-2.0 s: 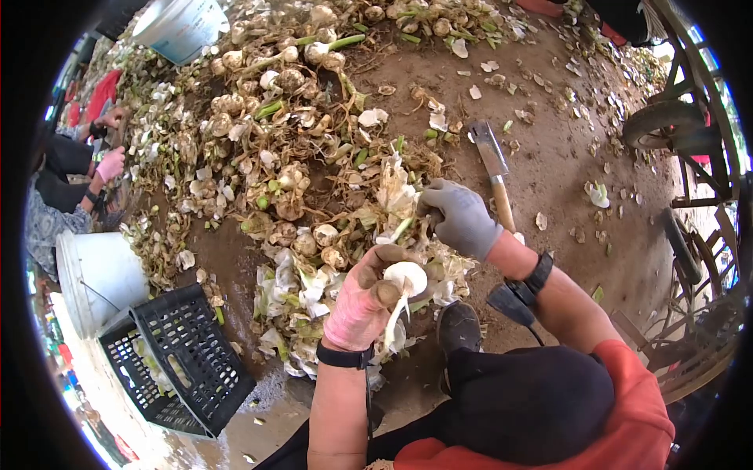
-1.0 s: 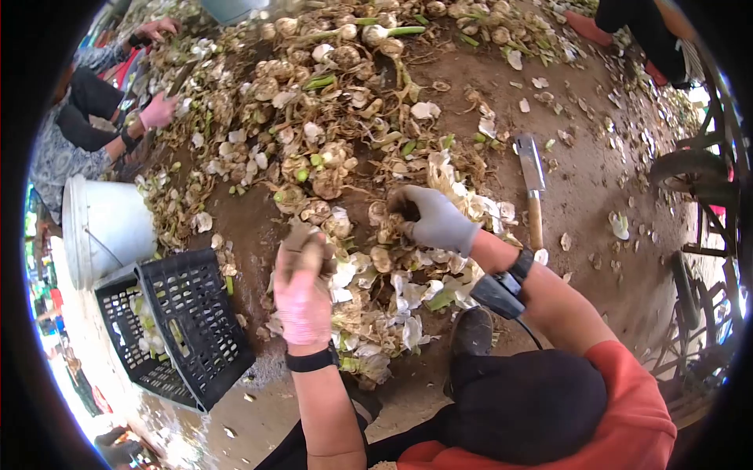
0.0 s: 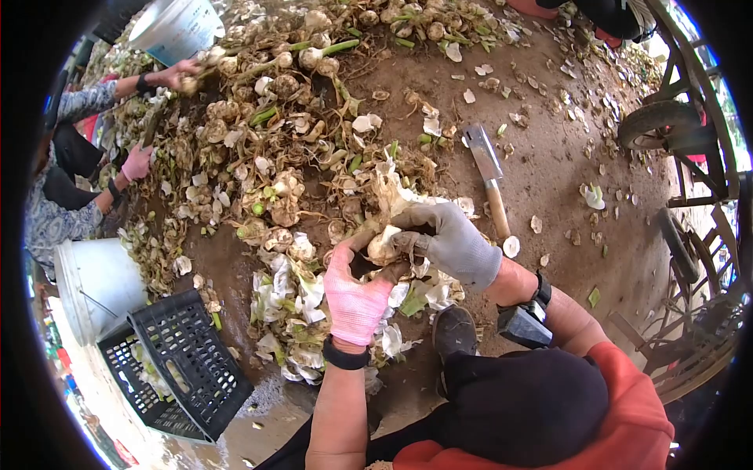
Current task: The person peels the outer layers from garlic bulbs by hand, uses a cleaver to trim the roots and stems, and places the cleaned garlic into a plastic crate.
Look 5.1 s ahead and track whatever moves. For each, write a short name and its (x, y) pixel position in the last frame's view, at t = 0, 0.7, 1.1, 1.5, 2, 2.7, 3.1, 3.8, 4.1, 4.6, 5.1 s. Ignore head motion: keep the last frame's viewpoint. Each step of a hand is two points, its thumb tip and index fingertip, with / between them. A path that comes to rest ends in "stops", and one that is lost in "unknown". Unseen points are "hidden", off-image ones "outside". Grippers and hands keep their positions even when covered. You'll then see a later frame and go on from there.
garlic bulb: (384, 247) (380, 247) (392, 247) (386, 252) (403, 282) (235, 266) hidden hidden hidden hidden hidden
garlic bulb: hidden hidden hidden hidden hidden hidden (343, 260) (388, 238) (380, 241) stops
left hand: (396, 265)/(366, 234) (365, 247)/(380, 226) (391, 267)/(385, 228) (383, 261)/(385, 230) (385, 270)/(395, 239) (216, 268)/(232, 251) (273, 278)/(260, 260) (399, 260)/(373, 229) (402, 256)/(363, 229) (373, 245)/(375, 230) (405, 244)/(385, 220)
right hand: (395, 239)/(388, 227) (403, 242)/(405, 247) (418, 218)/(404, 200) (413, 247)/(402, 237) (420, 227)/(416, 222) (400, 224)/(391, 218) (365, 254)/(350, 241) (397, 218)/(393, 214) (386, 224)/(379, 228) (406, 236)/(392, 223) (425, 241)/(406, 226)

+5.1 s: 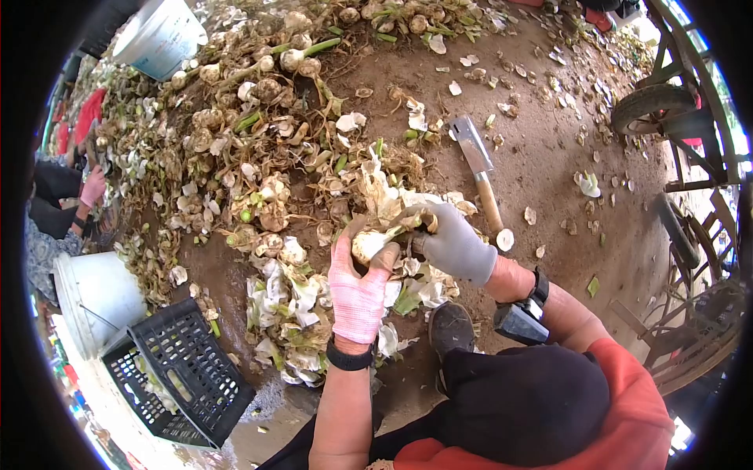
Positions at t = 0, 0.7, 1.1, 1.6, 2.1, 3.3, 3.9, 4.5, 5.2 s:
garlic bulb: (371, 246) (378, 242) (373, 253) (372, 266) (388, 269) hidden hidden hidden hidden
garlic bulb: hidden hidden hidden hidden hidden (383, 252) (378, 248) (367, 244) (371, 251)
left hand: (390, 245)/(369, 221) (382, 257)/(367, 224) (367, 258)/(366, 232) (348, 263)/(377, 245) (402, 278)/(380, 253) (399, 266)/(375, 233) (389, 265)/(366, 233) (369, 251)/(371, 229) (384, 258)/(358, 231)
right hand: (412, 240)/(392, 226) (405, 240)/(390, 219) (401, 246)/(399, 238) (418, 212)/(407, 209) (419, 207)/(408, 205) (391, 223)/(385, 229) (396, 233)/(394, 230) (398, 236)/(394, 237) (401, 243)/(394, 237)

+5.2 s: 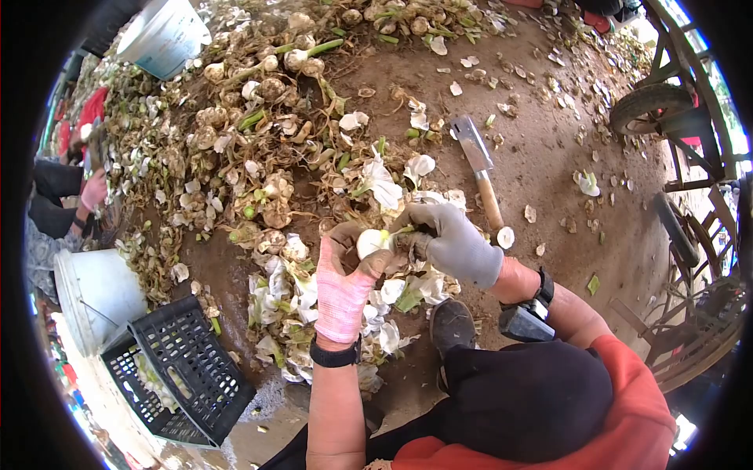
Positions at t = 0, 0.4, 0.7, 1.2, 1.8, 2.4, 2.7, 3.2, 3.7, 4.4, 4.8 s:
garlic bulb: (374, 244) (377, 248) (376, 242) (376, 245) (329, 255) hidden hidden hidden hidden hidden hidden
large garlic bulb: (277, 213) (277, 213) (277, 213) (277, 213) (277, 213) (272, 225) (312, 258) (374, 235) (369, 237) (361, 240) (385, 246)
left hand: (387, 251)/(361, 225) (387, 266)/(371, 225) (388, 261)/(368, 224) (378, 257)/(368, 222) (290, 247)/(311, 235) (221, 297)/(215, 282) (336, 276)/(304, 236) (387, 249)/(363, 220) (391, 252)/(351, 222) (386, 239)/(345, 220) (396, 266)/(370, 222)
right hand: (404, 237)/(397, 231) (421, 200)/(410, 196) (397, 234)/(385, 218) (401, 234)/(402, 227) (412, 203)/(399, 198) (292, 214)/(283, 210) (343, 230)/(322, 217) (386, 202)/(372, 192) (384, 213)/(373, 203) (402, 222)/(388, 213) (432, 180)/(417, 170)

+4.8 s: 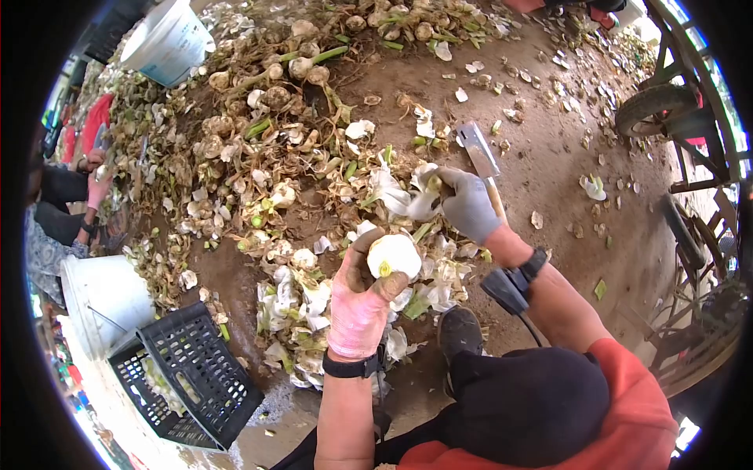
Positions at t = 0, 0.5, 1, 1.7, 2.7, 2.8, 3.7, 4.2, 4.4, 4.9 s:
large garlic bulb: (393, 257) (391, 260) (389, 269) (399, 266) (392, 260) (386, 256) (368, 255) (356, 255) (354, 255) (362, 257)
cleaver with wooden handle: (484, 166) (484, 166) (484, 166) (484, 166) (484, 166) (484, 166) (459, 206) (369, 285) (367, 289) (371, 297)
left hand: (403, 278)/(378, 233) (400, 277)/(378, 238) (387, 274)/(382, 245) (404, 286)/(395, 243) (410, 285)/(382, 245) (402, 277)/(375, 239) (402, 265)/(370, 228) (354, 260)/(352, 231) (321, 247)/(351, 232) (339, 250)/(360, 234)
right hand: (439, 189)/(424, 179) (410, 244)/(400, 232) (405, 239)/(404, 233) (409, 224)/(406, 226) (429, 225)/(418, 223) (438, 223)/(421, 215) (456, 207)/(469, 204) (413, 262)/(411, 235) (412, 264)/(404, 239) (412, 275)/(406, 249)

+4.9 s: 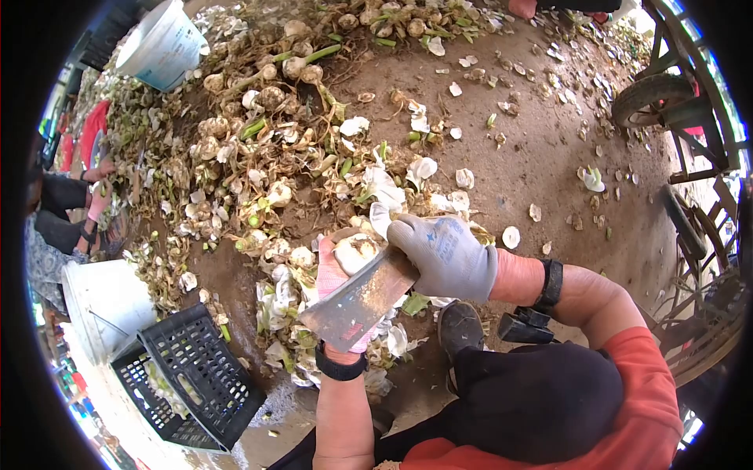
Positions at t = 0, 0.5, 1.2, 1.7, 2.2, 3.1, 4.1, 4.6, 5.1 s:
large garlic bulb: (358, 253) (381, 270) (358, 249) (328, 245) (322, 251) (230, 318) stops
garlic bulb with thick stem: (279, 194) (279, 194) (279, 194) (279, 194) (279, 194) (276, 190) (359, 249) (369, 248) (364, 242)
cleaver with wooden handle: (367, 293) (398, 184) (365, 287) (409, 198) (371, 260) (422, 135) (427, 143) stops
left hand: (333, 245)/(354, 229) (403, 272)/(369, 244) (372, 255)/(350, 234) (358, 244)/(318, 228) (315, 250)/(328, 237) (285, 199)/(275, 188) (386, 271)/(354, 231) (389, 266)/(360, 229) (333, 245)/(366, 229)
right hand: (409, 270)/(401, 244) (422, 206)/(424, 195) (402, 263)/(398, 243) (432, 217)/(434, 203) (401, 235)/(403, 213) (453, 151)/(456, 131) (369, 232)/(364, 224) (382, 227)/(382, 226) (390, 225)/(384, 235)

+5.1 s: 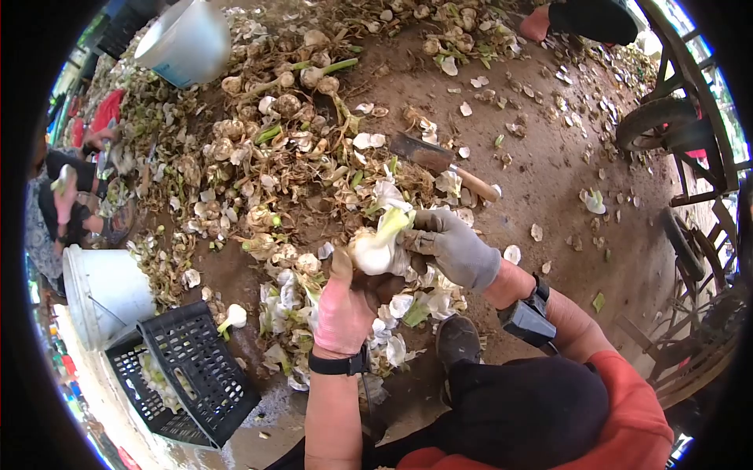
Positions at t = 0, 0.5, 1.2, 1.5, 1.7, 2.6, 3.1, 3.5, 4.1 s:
large garlic bulb: (235, 316) (235, 316) (235, 316) (235, 316) (235, 316) (235, 316) (240, 315) (138, 317) hidden
garlic bulb with thick stem: (374, 251) (389, 265) (385, 265) (395, 286) (387, 278) (269, 278) hidden hidden hidden
left hand: (343, 252)/(375, 239) (401, 291)/(382, 239) (381, 275)/(377, 242) (378, 282)/(387, 245) (376, 287)/(373, 235) (243, 296)/(250, 257) (233, 322)/(222, 318) (135, 340)/(127, 330) (299, 289)/(261, 256)
right hand: (399, 237)/(393, 246) (430, 211)/(421, 199) (416, 260)/(407, 249) (423, 236)/(424, 233) (432, 233)/(421, 229) (393, 244)/(380, 238) (387, 258)/(377, 256) (325, 241)/(319, 234) (308, 240)/(296, 237)

